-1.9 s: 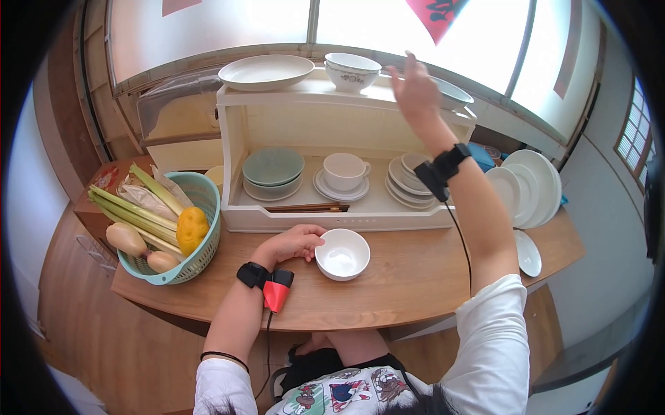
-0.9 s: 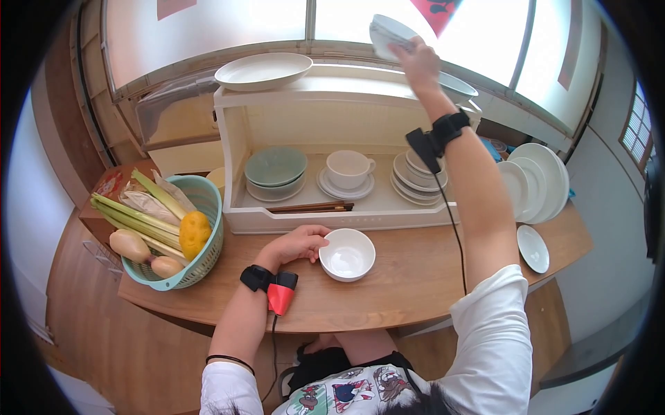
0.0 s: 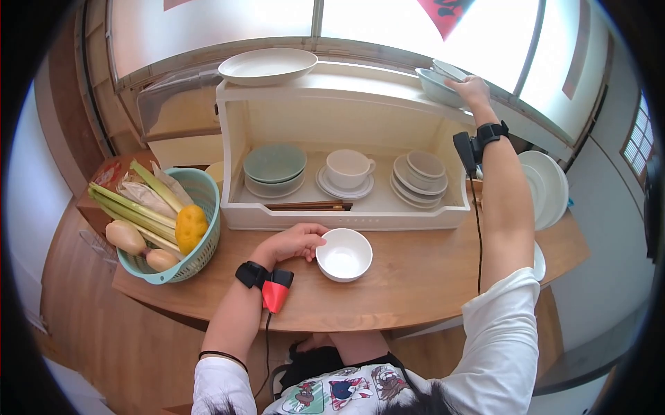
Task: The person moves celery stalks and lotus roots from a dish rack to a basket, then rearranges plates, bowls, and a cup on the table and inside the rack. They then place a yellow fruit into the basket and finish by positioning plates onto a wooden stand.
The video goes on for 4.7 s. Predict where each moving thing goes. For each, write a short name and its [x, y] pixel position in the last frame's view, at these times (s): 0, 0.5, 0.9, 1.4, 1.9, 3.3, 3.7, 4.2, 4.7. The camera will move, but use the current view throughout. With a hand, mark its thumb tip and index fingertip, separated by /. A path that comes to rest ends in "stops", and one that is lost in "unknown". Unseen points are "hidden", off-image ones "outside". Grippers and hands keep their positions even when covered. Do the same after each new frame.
flat white plate: [539, 262] [539, 262] [539, 262] [539, 262] [539, 262] [524, 262] [493, 263] [451, 264] [449, 253]
right hand: [445, 81]/[461, 87] [389, 54]/[414, 39] [279, 83]/[297, 69] [285, 83]/[296, 73] [320, 97]/[323, 73] [518, 279]/[514, 273] [492, 286]/[484, 285] [461, 290]/[452, 292] [476, 276]/[467, 275]

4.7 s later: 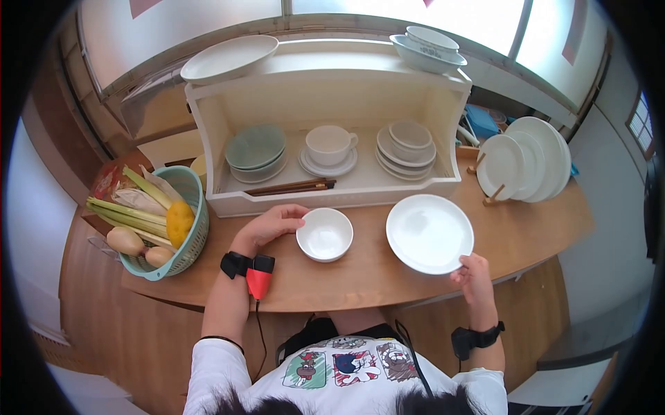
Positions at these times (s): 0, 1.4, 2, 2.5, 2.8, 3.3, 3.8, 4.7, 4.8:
flat white plate: [429, 233] [411, 237] [400, 247] stops
small white bowl: [324, 234] [325, 234] [324, 234] [324, 235] [324, 234] [323, 235] [316, 221] [297, 168] [280, 140]
left hand: [305, 222]/[312, 215] [308, 223]/[316, 212] [306, 226]/[315, 213] [307, 218]/[316, 213] [306, 214]/[315, 213] [302, 209]/[315, 212] [297, 208]/[310, 210] [273, 183]/[303, 210] [272, 182]/[304, 217]
right hand: [464, 255]/[455, 253] [453, 238]/[445, 243] [440, 247]/[441, 255] [355, 240]/[345, 218] [341, 242]/[339, 229] [338, 220]/[334, 213] [340, 206]/[337, 208] [321, 184]/[322, 172] [299, 160]/[303, 148]

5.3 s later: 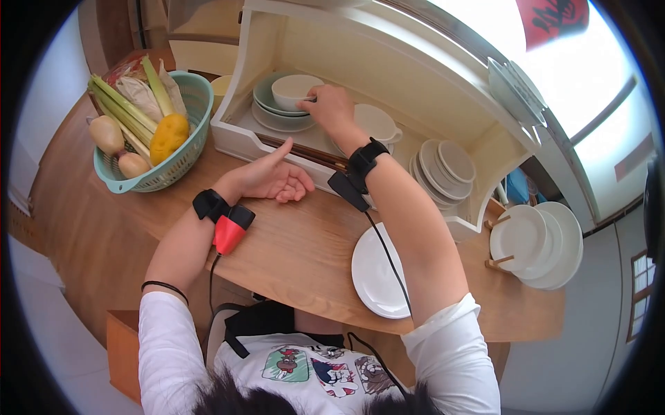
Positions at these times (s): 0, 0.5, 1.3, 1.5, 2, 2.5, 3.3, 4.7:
large cream plate: outside outside outside outside outside outside outside [433, 65]
flat white plate: [382, 272] [382, 272] [382, 272] [382, 272] [382, 272] [382, 272] [344, 246] [340, 245]
left hand: [290, 137]/[309, 191] [290, 136]/[311, 190] [295, 134]/[319, 188] [294, 134]/[318, 188] [295, 134]/[321, 188] [295, 134]/[319, 188] [306, 195]/[316, 194] [307, 205]/[319, 197]
right hand: [299, 104]/[310, 100] [296, 105]/[304, 105] [608, 308]/[619, 271] [607, 314]/[610, 268] [602, 317]/[612, 248] [495, 255]/[508, 228] [391, 256]/[388, 265] [457, 142]/[482, 138]

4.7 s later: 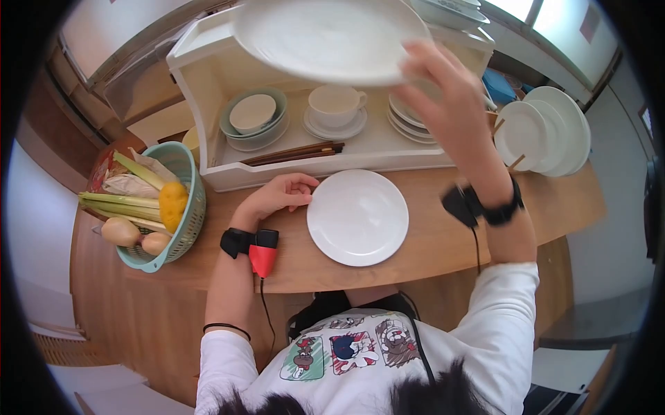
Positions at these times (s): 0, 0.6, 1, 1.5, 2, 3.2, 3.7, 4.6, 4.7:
large cream plate: [330, 37] [457, 209] [458, 204] [451, 210] stops
flat white plate: [357, 218] [358, 218] [358, 217] [357, 217] [353, 217] [353, 217] [353, 218] [342, 242] [338, 243]
white cup with stacked saucers: [335, 108] [335, 108] [335, 108] [335, 108] [334, 108] [332, 103] [329, 101] [380, 192] [375, 204]
right hand: [394, 84]/[415, 68] [471, 259]/[483, 248] [477, 255]/[483, 239] [457, 192]/[454, 171] [357, 118]/[357, 123] [350, 113]/[350, 111] [349, 111]/[348, 109] [399, 183]/[389, 179] [394, 195]/[384, 190]

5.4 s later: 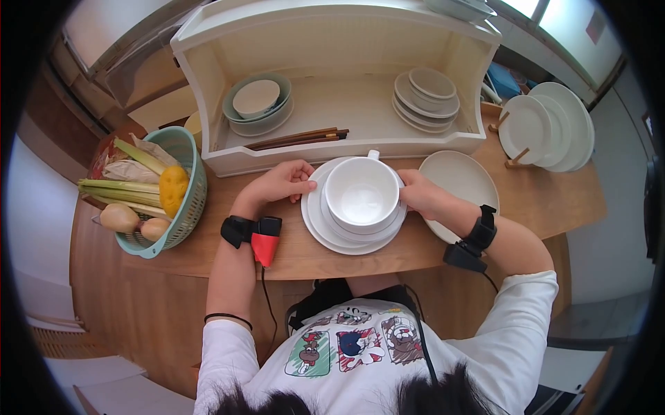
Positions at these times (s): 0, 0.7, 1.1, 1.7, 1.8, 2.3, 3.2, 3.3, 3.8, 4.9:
flat white plate: [351, 239] [351, 243] [351, 244] [352, 245] [351, 245] [353, 244] [352, 245] [352, 244] [350, 245] [352, 213]
white cup with stacked saucers: [361, 197] [356, 193] [355, 192] [352, 192] [352, 192] [356, 191] [354, 194] [355, 194] [351, 194] [354, 149]
left hand: [317, 185]/[316, 180] [315, 186]/[316, 179] [310, 203]/[323, 177] [310, 209]/[325, 177] [310, 209]/[324, 177] [313, 207]/[323, 176] [311, 204]/[324, 176] [311, 203]/[324, 176] [311, 200]/[325, 176] [291, 159]/[313, 148]
right hand: [382, 186]/[379, 186] [379, 186]/[387, 193] [378, 183]/[391, 194] [378, 185]/[390, 194] [378, 185]/[391, 195] [381, 186]/[385, 185] [397, 237]/[389, 242] [395, 228]/[386, 232] [388, 225]/[377, 224] [399, 189]/[385, 179]

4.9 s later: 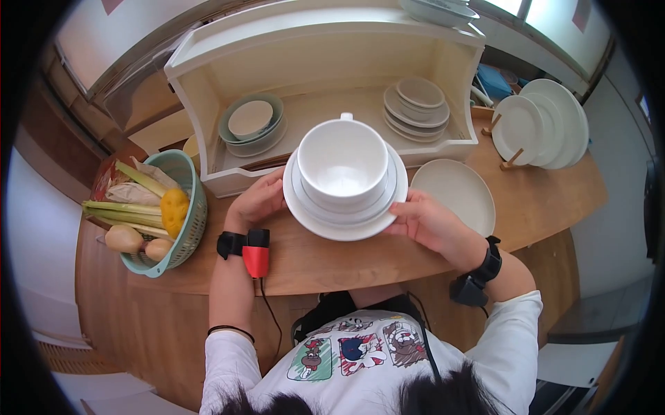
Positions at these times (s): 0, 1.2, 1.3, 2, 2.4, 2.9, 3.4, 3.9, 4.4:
large cream plate: [455, 195] [455, 195] [455, 195] [455, 195] [454, 207] [438, 210] [360, 160] [358, 153] [356, 160]
flat white plate: [345, 228] [337, 126] [336, 127] stops
white cup with stacked saucers: [344, 166] [331, 96] stops
right hand: [390, 202]/[376, 193] [356, 124]/[352, 120] [355, 125]/[350, 122] [391, 127]/[386, 135] [493, 203]/[500, 201] [477, 198]/[473, 200] [403, 154]/[401, 156] [402, 169]/[388, 163] [401, 175]/[381, 172]

